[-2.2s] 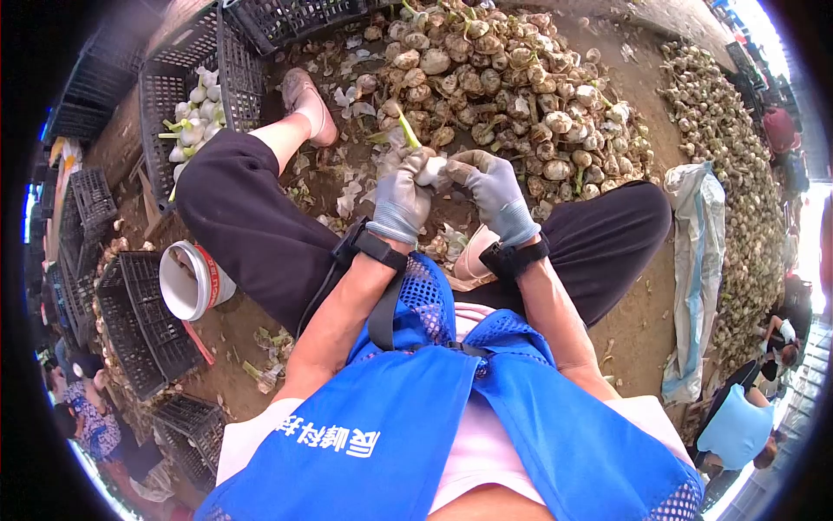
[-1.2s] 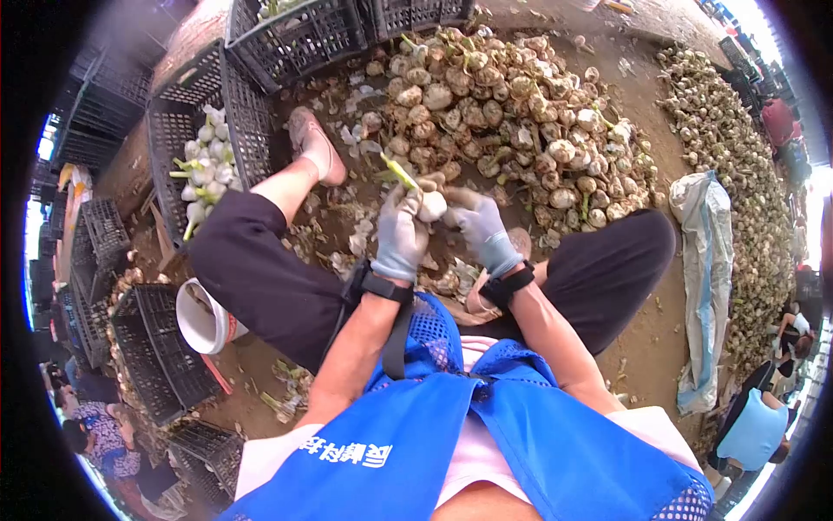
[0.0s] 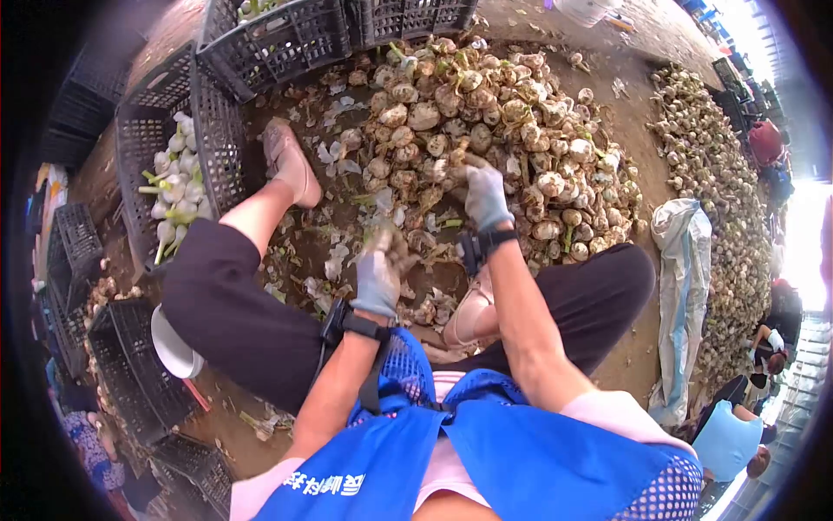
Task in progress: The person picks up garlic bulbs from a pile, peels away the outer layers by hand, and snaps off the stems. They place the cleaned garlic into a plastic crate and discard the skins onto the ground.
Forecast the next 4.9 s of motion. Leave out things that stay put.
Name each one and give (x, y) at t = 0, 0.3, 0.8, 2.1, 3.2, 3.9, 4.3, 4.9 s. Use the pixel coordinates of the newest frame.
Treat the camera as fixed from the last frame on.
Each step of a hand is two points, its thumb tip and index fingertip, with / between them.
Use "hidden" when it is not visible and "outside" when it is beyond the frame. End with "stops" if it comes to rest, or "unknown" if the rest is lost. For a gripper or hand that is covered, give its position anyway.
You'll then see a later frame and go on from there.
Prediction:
garlic bulb with green stem: (454, 173) (414, 239) (436, 259) (412, 256) (420, 278) (418, 270) (413, 264) (425, 259)
left hand: (385, 232)/(394, 225) (410, 239)/(413, 215) (456, 281)/(435, 242) (384, 238)/(407, 234) (413, 251)/(430, 246) (421, 251)/(420, 245) (398, 255)/(418, 248) (401, 245)/(423, 229)
right hand: (456, 173)/(452, 160) (453, 233)/(441, 225) (469, 250)/(459, 246) (442, 256)/(432, 242) (474, 238)/(467, 231) (446, 272)/(440, 259) (447, 252)/(444, 240) (457, 266)/(448, 243)

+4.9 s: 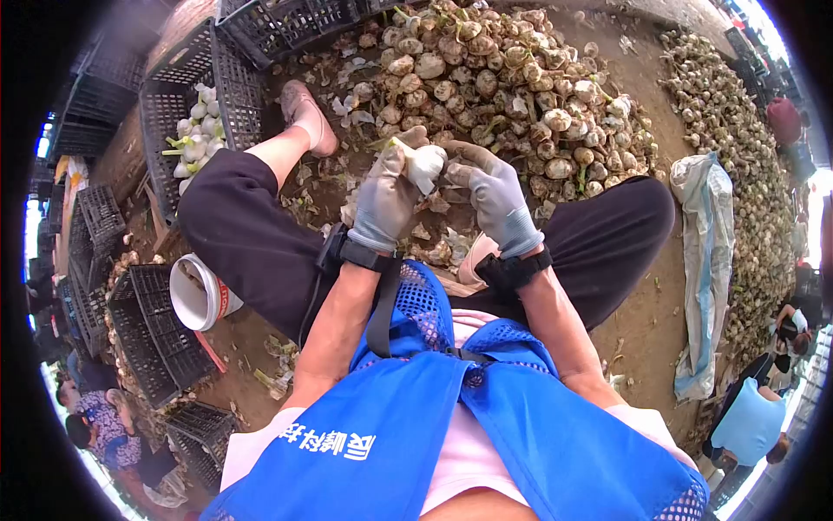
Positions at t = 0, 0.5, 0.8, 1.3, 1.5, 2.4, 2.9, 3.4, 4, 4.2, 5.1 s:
garlic bulb with green stem: (424, 164) (417, 174) (423, 171) (412, 179) (347, 115) hidden hidden hidden hidden hidden hidden
garlic bulb with green stem: hidden hidden hidden hidden hidden (408, 135) (431, 158) (427, 174) (433, 173) (426, 173) (400, 171)
left hand: (399, 146)/(422, 136) (409, 149)/(416, 148) (412, 148)/(418, 144) (390, 160)/(410, 160) (366, 166)/(382, 170) (394, 135)/(402, 116) (422, 160)/(425, 135) (401, 153)/(433, 159) (420, 159)/(426, 142) (405, 151)/(431, 154) (372, 145)/(404, 135)
right hand: (455, 168)/(448, 152) (445, 164)/(439, 155) (441, 176)/(443, 151) (405, 194)/(403, 150) (352, 117)/(349, 107) (439, 109)/(428, 106) (465, 146)/(453, 140) (458, 170)/(450, 159) (459, 188)/(449, 180) (459, 185)/(450, 175) (451, 184)/(442, 154)

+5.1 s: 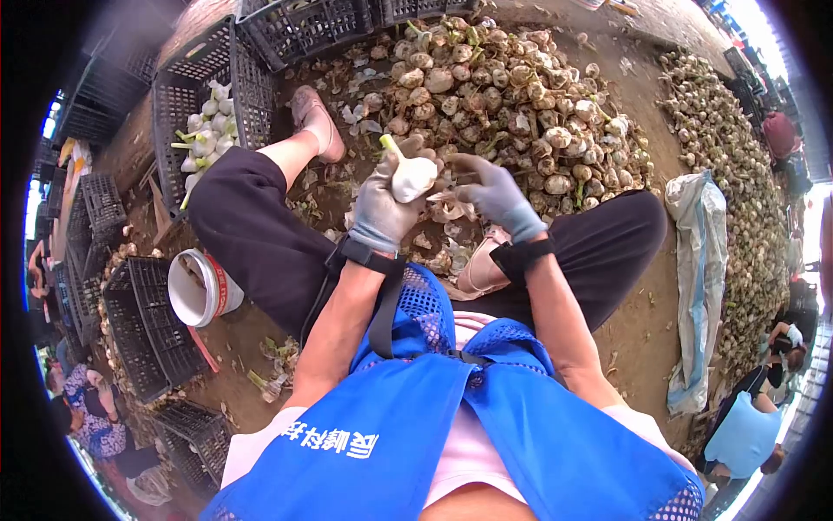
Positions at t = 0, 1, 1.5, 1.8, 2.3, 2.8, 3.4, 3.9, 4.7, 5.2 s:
garlic bulb with green stem: (413, 177) (429, 179) (425, 166) (436, 177) (432, 179) (431, 177) (424, 168) (413, 168) (411, 170) (390, 174)
left hand: (388, 151)/(417, 143) (409, 163)/(425, 157) (405, 156)/(417, 146) (417, 161)/(429, 153) (421, 159)/(435, 155) (426, 161)/(437, 163) (405, 149)/(412, 144) (394, 148)/(405, 147) (373, 149)/(395, 150) (358, 153)/(380, 153)
right hand: (458, 193)/(451, 165) (446, 172)/(446, 175) (440, 186)/(440, 187) (459, 190)/(451, 188) (460, 169)/(453, 173) (456, 187)/(452, 190) (431, 190)/(436, 185) (463, 193)/(457, 191) (458, 194)/(454, 176) (422, 223)/(428, 206)

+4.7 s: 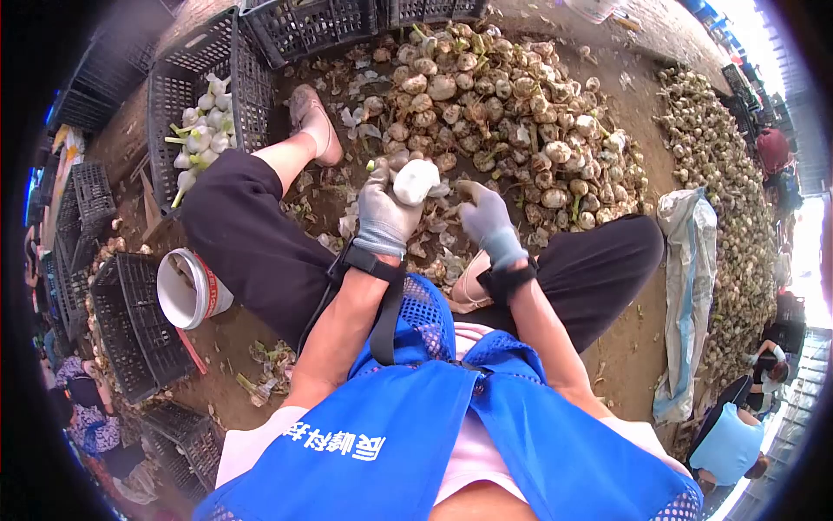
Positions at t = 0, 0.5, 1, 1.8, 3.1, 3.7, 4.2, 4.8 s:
garlic bulb with green stem: (415, 181) (393, 183) (369, 43) hidden hidden hidden hidden hidden
garlic bulb with green stem: hidden hidden hidden (433, 161) (451, 197) (453, 188) (433, 197) (419, 194)
left hand: (378, 158)/(400, 160) (361, 160)/(384, 162) (382, 177)/(395, 180) (400, 164)/(412, 163) (457, 194)/(450, 173) (483, 203)/(450, 155) (430, 176)/(440, 174) (420, 166)/(422, 167)
right hand: (459, 206)/(455, 188) (422, 235)/(428, 217) (391, 64)/(382, 56) (447, 156)/(433, 139) (473, 207)/(466, 197) (461, 222)/(451, 210) (445, 222)/(435, 218) (452, 195)/(448, 191)

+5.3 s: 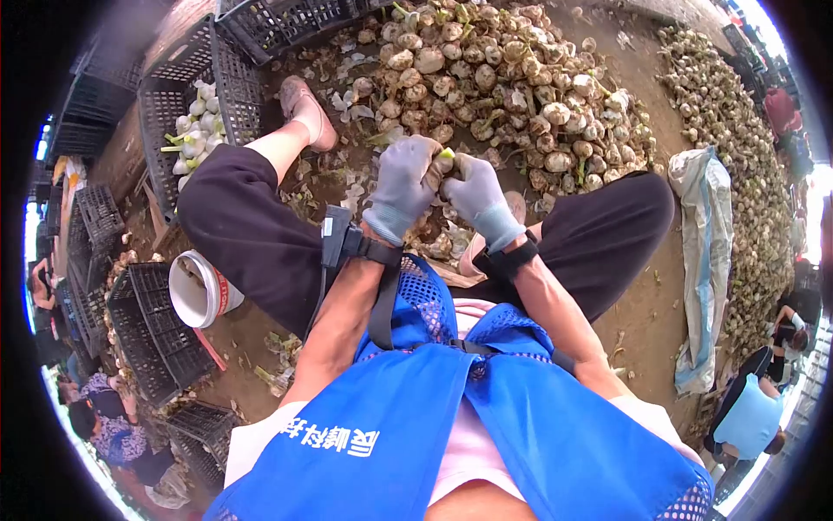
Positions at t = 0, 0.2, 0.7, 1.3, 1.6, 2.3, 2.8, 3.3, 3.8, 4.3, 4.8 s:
garlic bulb with green stem: (433, 171) (424, 180) (402, 158) (395, 163) (402, 162) (377, 160) (199, 111) hidden hidden hidden hidden
garlic bulb with long stem: hidden hidden hidden hidden hidden hidden hidden (414, 148) (430, 157) (423, 170) (402, 159)
left hand: (442, 155)/(436, 152) (411, 150)/(418, 148) (377, 142)/(395, 135) (367, 136)/(364, 143) (377, 135)/(376, 140) (349, 143)/(348, 144) (265, 121)/(292, 102) (388, 143)/(402, 148) (432, 142)/(433, 133) (434, 156)/(422, 159) (382, 145)/(392, 140)
right hand: (443, 180)/(435, 168) (451, 196)/(441, 187) (433, 187)/(429, 181) (443, 185)/(449, 188) (426, 152)/(415, 160) (425, 193)/(423, 189) (444, 145)/(434, 135) (431, 146)/(426, 136) (459, 140)/(449, 139) (445, 187)/(427, 156) (456, 140)/(448, 142)

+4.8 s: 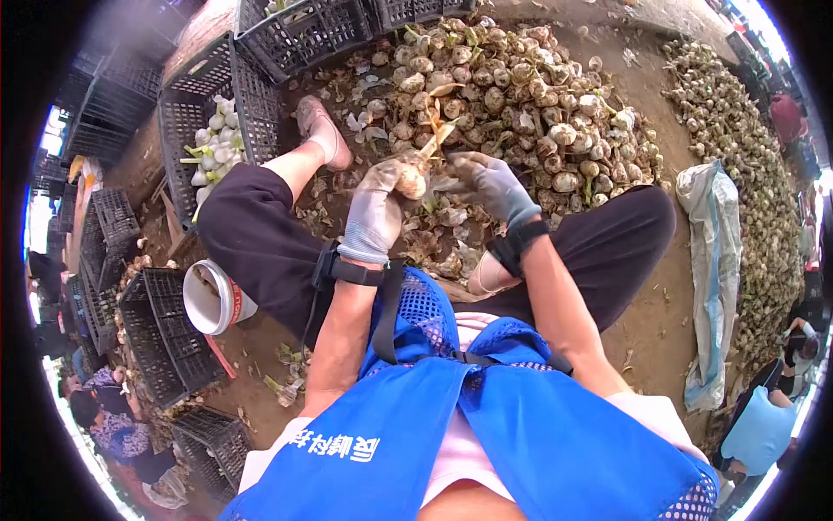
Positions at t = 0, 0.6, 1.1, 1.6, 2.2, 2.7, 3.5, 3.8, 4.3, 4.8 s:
garlic bulb with long stem: (411, 180) (428, 176) (425, 178) (433, 182) (426, 174) (422, 194) (433, 201) (450, 199) (426, 202) (427, 192)
left hand: (392, 166)/(402, 162) (431, 171)/(422, 152) (446, 188)/(423, 158) (452, 189)/(429, 161) (403, 161)/(414, 159) (403, 172)/(423, 171) (419, 170)/(448, 184) (459, 190)/(460, 176) (417, 176)/(429, 178) (413, 162)/(434, 162)
right hand: (463, 162)/(456, 164) (457, 181)/(446, 173) (451, 169)/(441, 167) (451, 178)/(449, 176) (466, 174)/(455, 157) (452, 194)/(443, 188) (467, 207)/(458, 198) (469, 186)/(460, 178) (467, 180)/(460, 173) (446, 175)/(445, 173)

